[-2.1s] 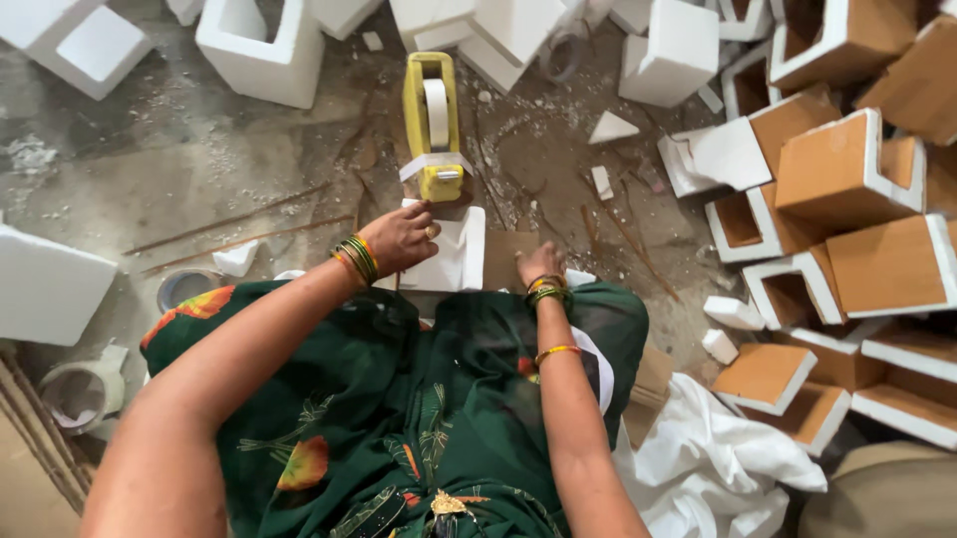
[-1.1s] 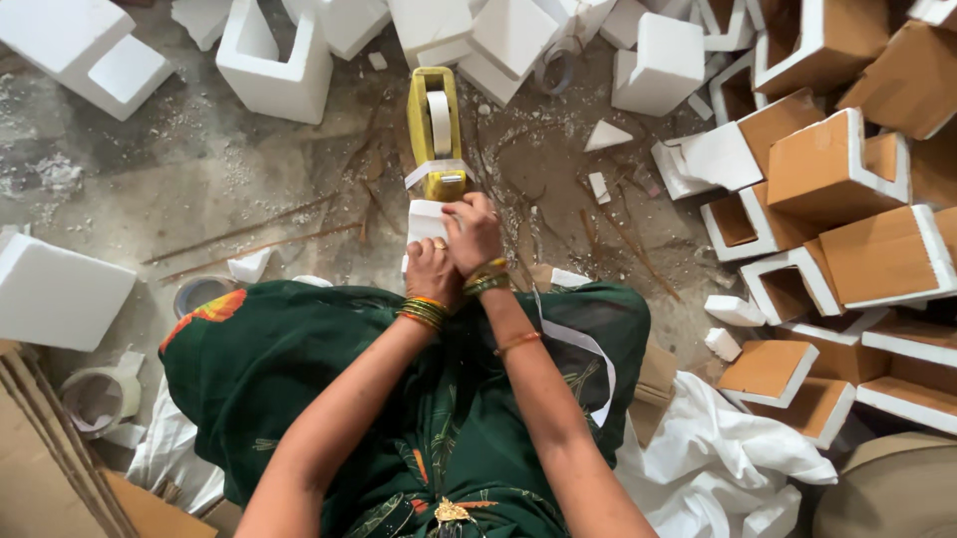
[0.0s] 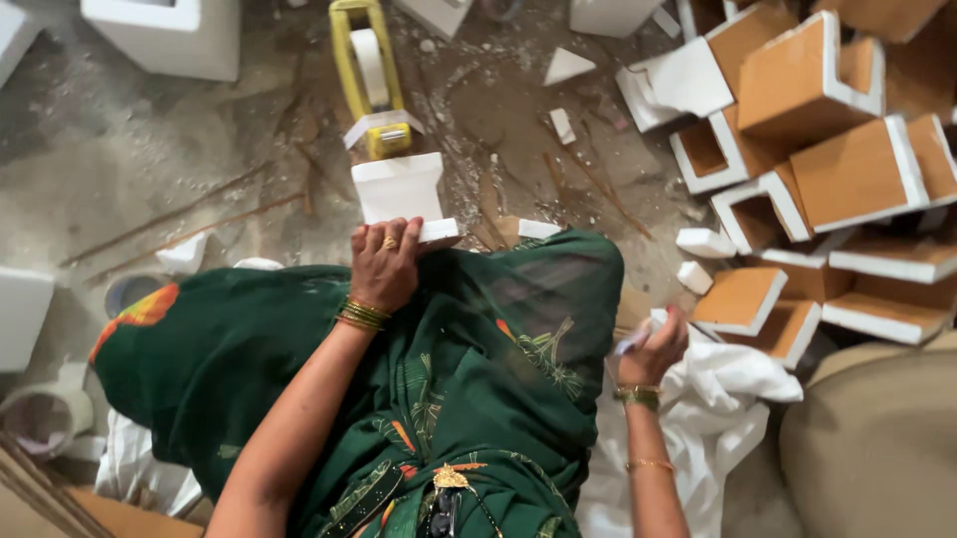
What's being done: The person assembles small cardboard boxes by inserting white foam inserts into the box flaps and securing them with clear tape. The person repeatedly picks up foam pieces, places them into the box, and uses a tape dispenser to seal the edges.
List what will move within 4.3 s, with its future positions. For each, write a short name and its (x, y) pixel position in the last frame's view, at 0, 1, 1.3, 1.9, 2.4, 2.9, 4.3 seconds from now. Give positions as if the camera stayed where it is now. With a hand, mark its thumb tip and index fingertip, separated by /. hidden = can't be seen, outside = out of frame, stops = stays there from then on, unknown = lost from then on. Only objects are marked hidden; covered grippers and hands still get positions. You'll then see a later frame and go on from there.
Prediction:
tan cardboard sheet: hidden (553, 214) (552, 141) (553, 86) (481, 108) stops
narrow white paper strip: (636, 336) (565, 212) (549, 184) (520, 219) stops
right hand: (639, 323)/(663, 307) (602, 249)/(611, 224) (586, 207)/(598, 192) (602, 180)/(600, 176) (632, 264)/(629, 256) (619, 316)/(624, 298) (540, 138)/(596, 91)

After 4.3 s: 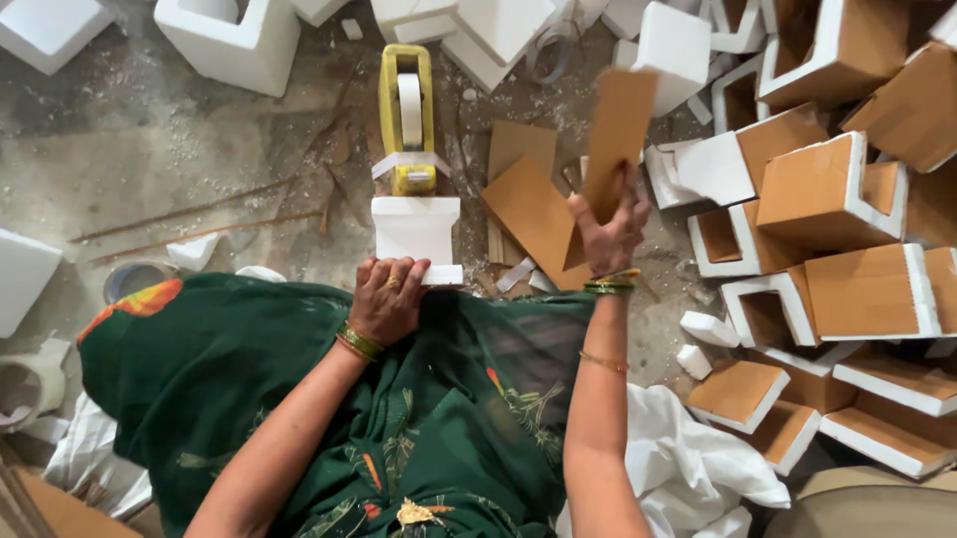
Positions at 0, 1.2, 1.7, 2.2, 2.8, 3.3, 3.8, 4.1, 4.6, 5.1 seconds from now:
white U-shaped foam insert: (417, 239) (383, 216) (383, 216) (423, 255) (414, 245) (414, 247) (417, 251) stops
long folded brown cardboard strip: (613, 149) (433, 238) (437, 246) (425, 270) (405, 259) (416, 244) (419, 254) stops
left hand: (426, 289)/(427, 261) (395, 232)/(394, 234) (391, 234)/(396, 221) (384, 239)/(378, 235) (391, 236)/(363, 221) (387, 229)/(366, 217) (399, 238)/(365, 183) (402, 239)/(364, 189) (396, 234)/(368, 229) (398, 230)/(364, 216)
right hand: (558, 210)/(621, 174) (441, 241)/(447, 231) (450, 241)/(454, 226) (434, 244)/(447, 230) (406, 269)/(426, 258) (393, 272)/(408, 282) (461, 246)/(467, 231) (440, 233)/(462, 217) (458, 233)/(463, 223) (446, 234)/(461, 232)

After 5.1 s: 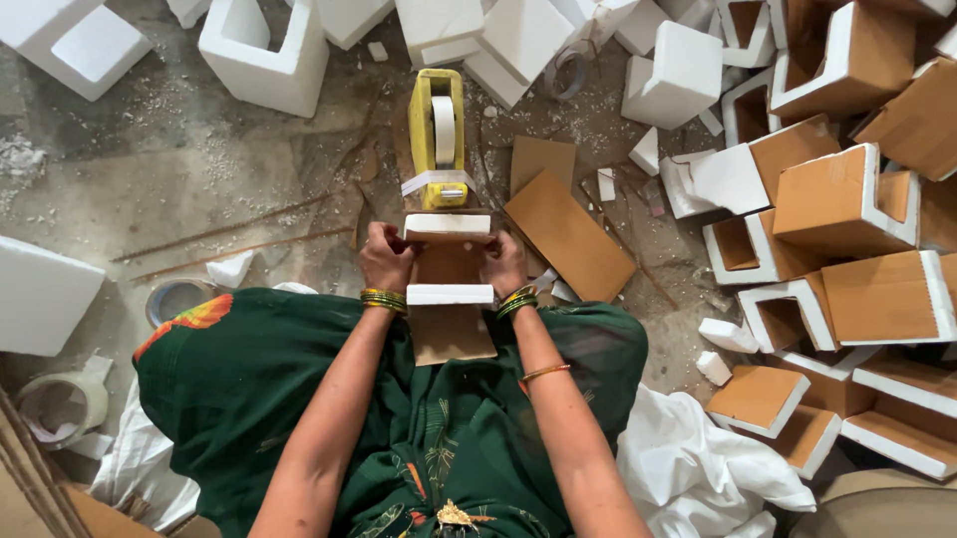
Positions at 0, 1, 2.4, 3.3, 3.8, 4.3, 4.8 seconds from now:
left hand: (423, 240)/(391, 227) (421, 242)/(398, 245) (421, 242)/(398, 243) (414, 251)/(404, 250) (413, 249)/(404, 246) (408, 252)/(402, 246) (412, 244)/(407, 240)
right hand: (469, 243)/(483, 242) (480, 248)/(472, 235) (470, 255)/(466, 243) (470, 257)/(478, 256) (459, 257)/(466, 253) (461, 258)/(466, 258) (460, 256)/(464, 266)

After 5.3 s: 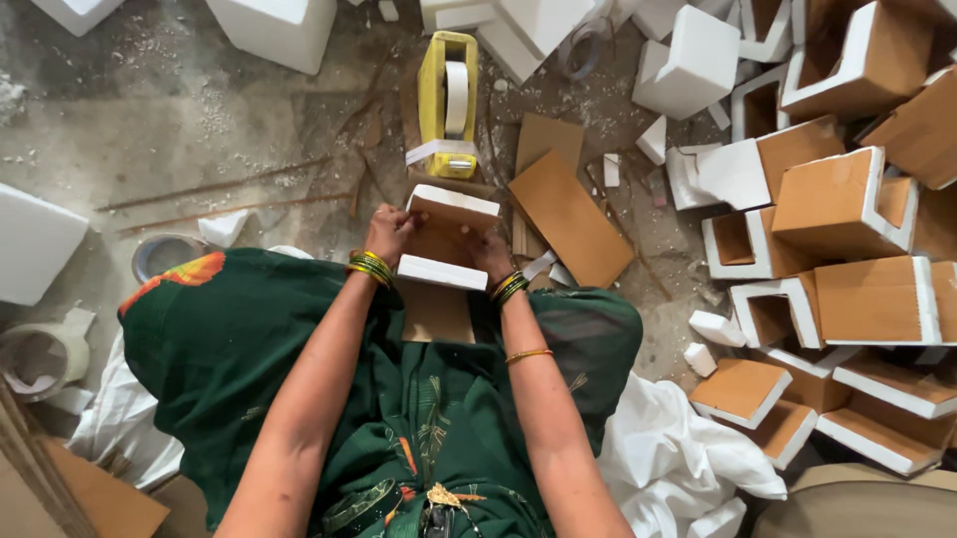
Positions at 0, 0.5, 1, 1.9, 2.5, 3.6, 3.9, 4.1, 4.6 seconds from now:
white U-shaped foam insert: (449, 238) (447, 244) (446, 252) (450, 285) (443, 256) (434, 256) stops
long folded brown cardboard strip: (446, 238) (445, 244) (444, 253) (448, 285) (441, 259) (437, 253) stops
left hand: (417, 224)/(418, 220) (422, 230)/(407, 231) (423, 234)/(407, 193) (431, 256)/(417, 196) (438, 254)/(409, 192) (433, 212)/(425, 201) (433, 213)/(426, 202) (431, 215)/(427, 204) (424, 220)/(427, 202)
right hand: (464, 236)/(463, 236) (462, 239)/(479, 257) (460, 241)/(497, 219) (479, 243)/(472, 227) (464, 241)/(472, 212) (436, 305)/(433, 280) (434, 302)/(432, 270) (426, 266)/(432, 268) (404, 274)/(404, 257)

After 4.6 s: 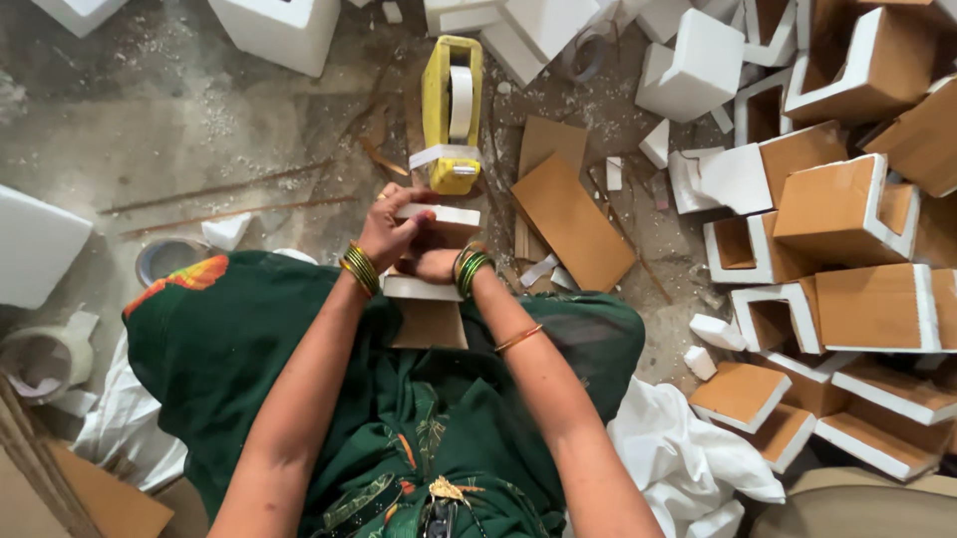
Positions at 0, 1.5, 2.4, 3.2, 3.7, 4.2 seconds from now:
white U-shaped foam insert: (431, 253) (437, 244) (441, 253) (445, 248) (446, 241) (450, 242)
left hand: (427, 216)/(430, 198) (445, 220)/(434, 194) (445, 231)/(449, 204) (440, 225)/(449, 197) (444, 220)/(449, 194) (456, 227)/(443, 187)
right hand: (405, 269)/(405, 252) (452, 229)/(460, 219) (451, 234)/(453, 224) (486, 211)/(478, 184) (477, 208)/(474, 199) (468, 234)/(478, 227)

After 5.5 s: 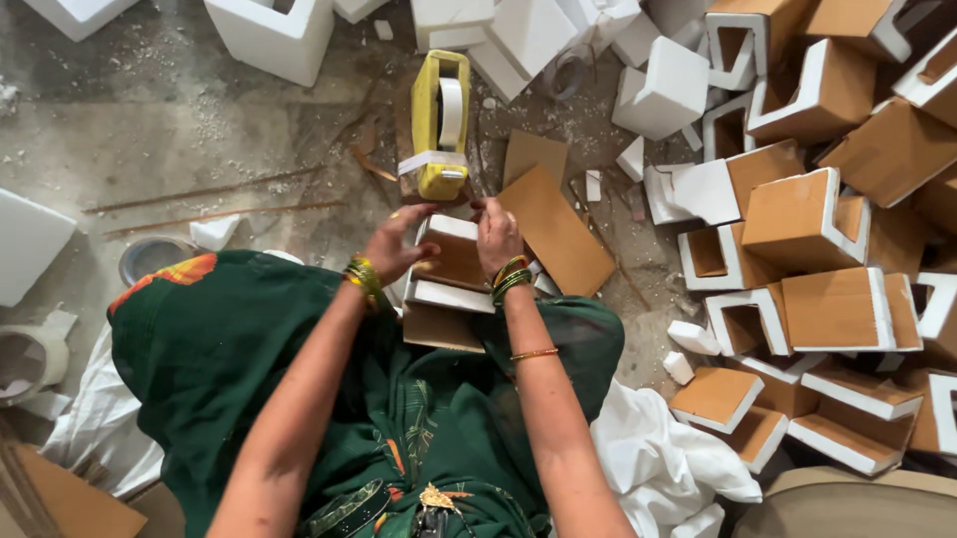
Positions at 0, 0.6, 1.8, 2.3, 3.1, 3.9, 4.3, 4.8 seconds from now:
white U-shaped foam insert: (453, 265) (444, 262) (450, 265) (451, 268) (438, 253) (441, 278) stops
long folded brown cardboard strip: (453, 265) (446, 262) (450, 267) (454, 271) (447, 256) (438, 279) stops
left hand: (436, 249)/(431, 202) (417, 233)/(435, 204) (444, 244)/(433, 220) (450, 251)/(441, 217) (415, 236)/(407, 211) (414, 253)/(417, 203) (417, 258)/(415, 231) (423, 249)/(417, 227)
right hand: (485, 212)/(478, 203) (456, 156)/(459, 155) (440, 203)/(460, 209) (453, 211)/(456, 204) (508, 308)/(522, 294) (474, 268)/(460, 226) (456, 267)/(468, 235) (457, 263)/(460, 245)

